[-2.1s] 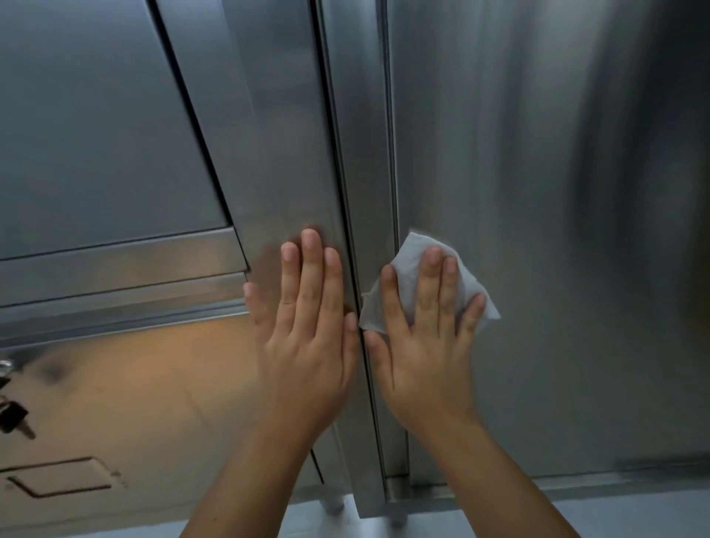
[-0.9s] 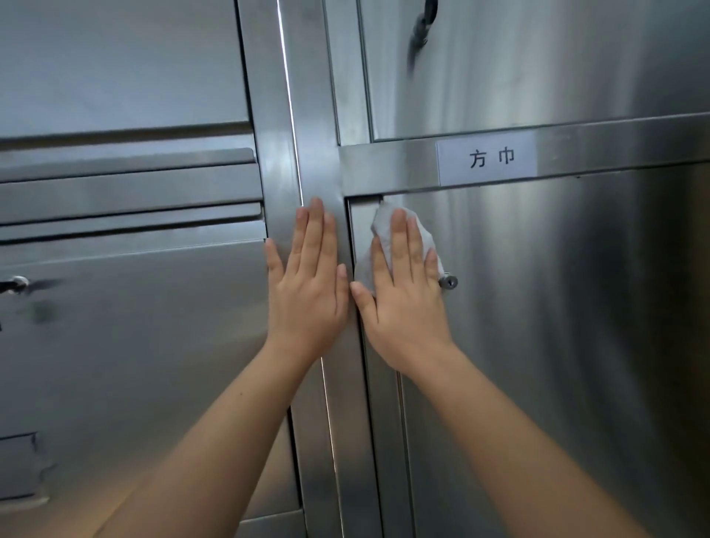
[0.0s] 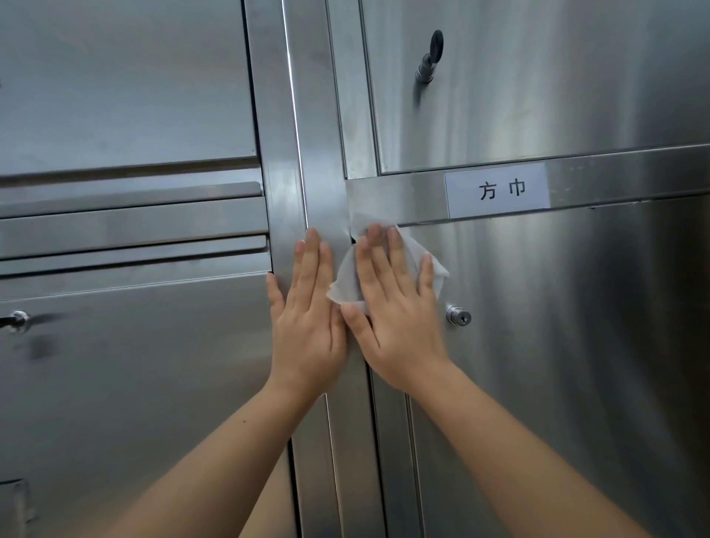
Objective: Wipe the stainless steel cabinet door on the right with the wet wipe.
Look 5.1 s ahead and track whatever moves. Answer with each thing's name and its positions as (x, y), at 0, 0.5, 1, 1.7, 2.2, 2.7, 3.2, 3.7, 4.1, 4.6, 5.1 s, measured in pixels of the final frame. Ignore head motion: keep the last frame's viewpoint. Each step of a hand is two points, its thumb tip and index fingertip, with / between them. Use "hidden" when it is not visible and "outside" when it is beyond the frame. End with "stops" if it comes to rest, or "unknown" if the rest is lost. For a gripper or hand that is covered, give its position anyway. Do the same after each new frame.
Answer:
white wet wipe: (388, 271) (395, 282) (403, 295) (396, 271) (396, 281) (397, 297) (397, 278) (392, 262) (393, 265) (405, 357) (412, 419)
left hand: (337, 289)/(318, 241) (327, 306)/(323, 259) (326, 314)/(324, 262) (329, 312)/(326, 262) (327, 313)/(325, 263) (324, 313)/(324, 264) (327, 313)/(326, 264) (325, 313)/(323, 264) (325, 313)/(323, 265) (331, 360)/(328, 311) (345, 462)/(336, 409)
right hand: (344, 294)/(361, 234) (339, 322)/(366, 259) (341, 344)/(369, 278) (325, 323)/(365, 246) (329, 326)/(366, 255) (329, 348)/(371, 273) (333, 322)/(369, 257) (337, 298)/(367, 238) (336, 303)/(367, 239) (350, 396)/(377, 333) (357, 459)/(384, 391)

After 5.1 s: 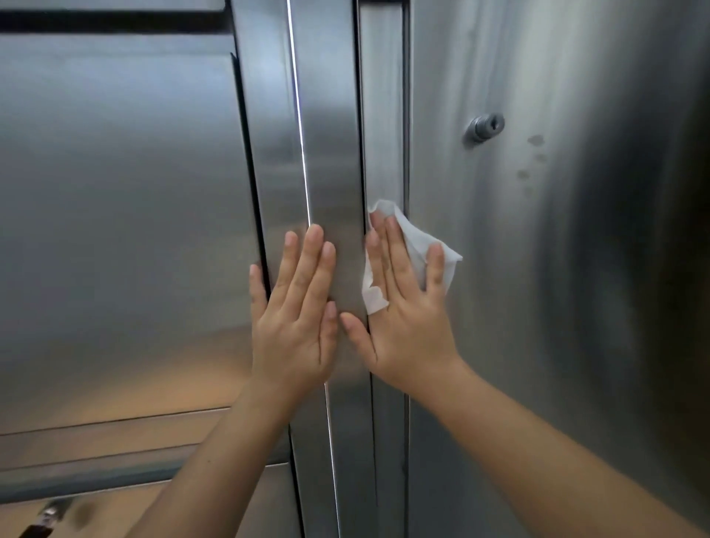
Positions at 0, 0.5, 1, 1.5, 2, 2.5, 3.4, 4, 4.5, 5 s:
white wet wipe: (409, 255) (408, 395) (406, 408) (405, 433) (408, 474) (409, 504) (406, 496) (406, 513) (406, 510) outside
left hand: (330, 292)/(321, 237) (338, 414)/(334, 369) (342, 473)/(333, 435) (342, 494)/(335, 449) (336, 505)/(335, 450) (346, 507)/(331, 449) (344, 520)/(330, 466) (339, 522)/(331, 469) (339, 527)/(334, 473) outside/(348, 530)
right hand: (344, 295)/(380, 225) (354, 425)/(383, 364) (357, 436)/(388, 374) (356, 459)/(390, 403) (359, 495)/(389, 438) (360, 526)/(389, 469) (360, 518)/(390, 465) (359, 533)/(392, 481) (357, 530)/(391, 477) outside/(391, 531)

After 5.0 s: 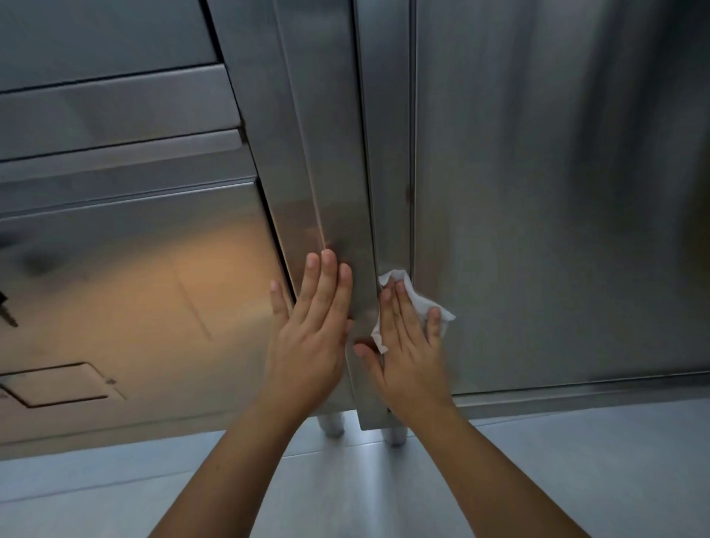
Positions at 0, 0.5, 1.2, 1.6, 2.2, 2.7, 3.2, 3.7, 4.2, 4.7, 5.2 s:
white wet wipe: (410, 310) (412, 360) (409, 379) (410, 387) (410, 403) (406, 377) (406, 330) (408, 390) (408, 374) (409, 315) (409, 409)
left hand: (342, 313)/(336, 256) (349, 335)/(342, 283) (347, 336)/(342, 285) (346, 337)/(341, 286) (346, 335)/(341, 285) (343, 338)/(343, 283) (343, 338)/(345, 283) (341, 338)/(342, 284) (342, 338)/(343, 284) stops
right hand: (358, 334)/(393, 281) (374, 384)/(392, 336) (371, 409)/(393, 355) (371, 408)/(394, 357) (371, 440)/(396, 398) (365, 413)/(398, 352) (355, 359)/(394, 301) (366, 419)/(392, 368) (363, 409)/(393, 353) (353, 346)/(391, 284) (382, 452)/(392, 395)

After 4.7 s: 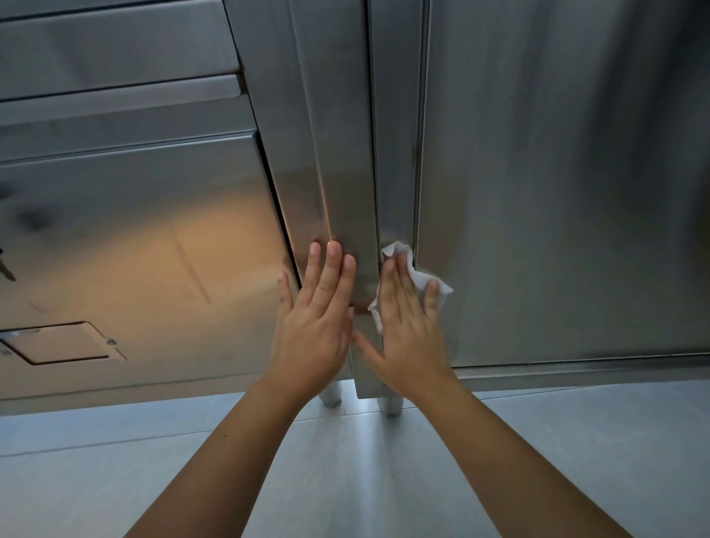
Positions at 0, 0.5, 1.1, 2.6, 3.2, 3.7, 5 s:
white wet wipe: (409, 284) (405, 380) (404, 386) hidden hidden hidden hidden
left hand: (348, 305)/(344, 250) (346, 303)/(339, 250) (343, 330)/(347, 275) unknown
right hand: (351, 314)/(392, 252) (377, 419)/(389, 366) (395, 422)/(392, 388) unknown

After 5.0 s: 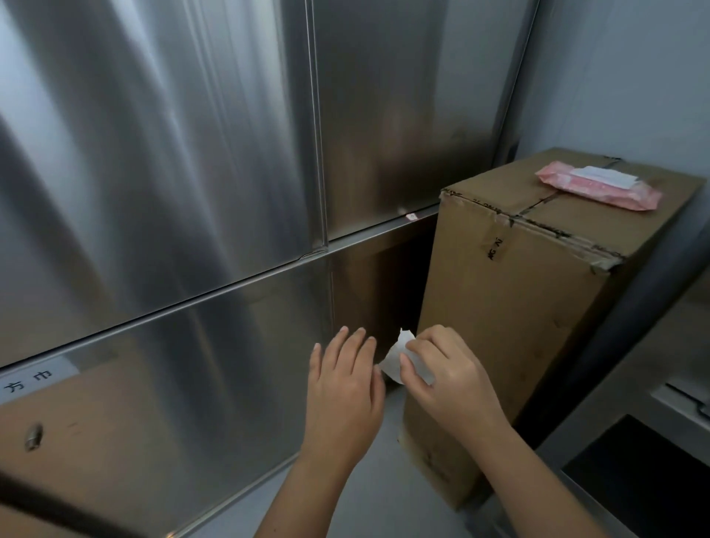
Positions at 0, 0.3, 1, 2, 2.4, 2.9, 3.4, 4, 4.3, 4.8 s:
white wet wipe: (404, 358) (384, 318) (343, 279) (326, 295) (324, 290) (334, 283) (335, 291) (338, 294) (337, 296) (339, 278)
left hand: (373, 368)/(372, 348) (347, 333)/(345, 322) (325, 297)/(324, 291) (314, 299)/(312, 279) (307, 298)/(305, 277) stops
right hand: (405, 352)/(412, 351) (385, 309)/(389, 314) (344, 273)/(345, 276) (330, 294)/(328, 280) (323, 302)/(326, 282) (319, 294)/(326, 274) (329, 297)/(328, 280) (324, 305)/(327, 284) (325, 308)/(325, 291) (318, 282)/(329, 268)

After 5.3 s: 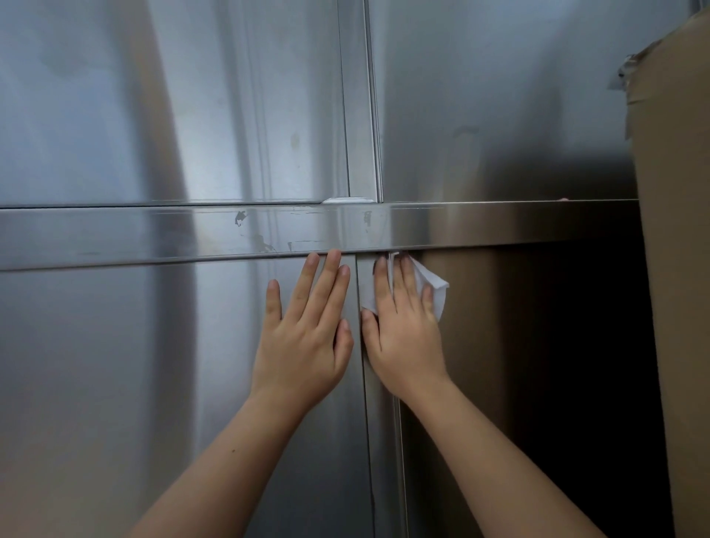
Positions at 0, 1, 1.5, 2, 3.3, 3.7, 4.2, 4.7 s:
white wet wipe: (407, 286) (406, 304) (408, 320) (405, 311) (400, 285) (407, 349) (411, 431) outside
left hand: (338, 315)/(337, 262) (337, 320)/(334, 267) (341, 348)/(338, 296) (343, 349)/(339, 295) (342, 348)/(339, 295) (347, 385)/(340, 332) (357, 467)/(341, 415) outside
right hand: (364, 303)/(383, 256) (364, 324)/(382, 275) (365, 342)/(382, 292) (371, 335)/(383, 289) (365, 299)/(385, 253) (372, 367)/(387, 318) (379, 449)/(395, 400) outside/(402, 521)

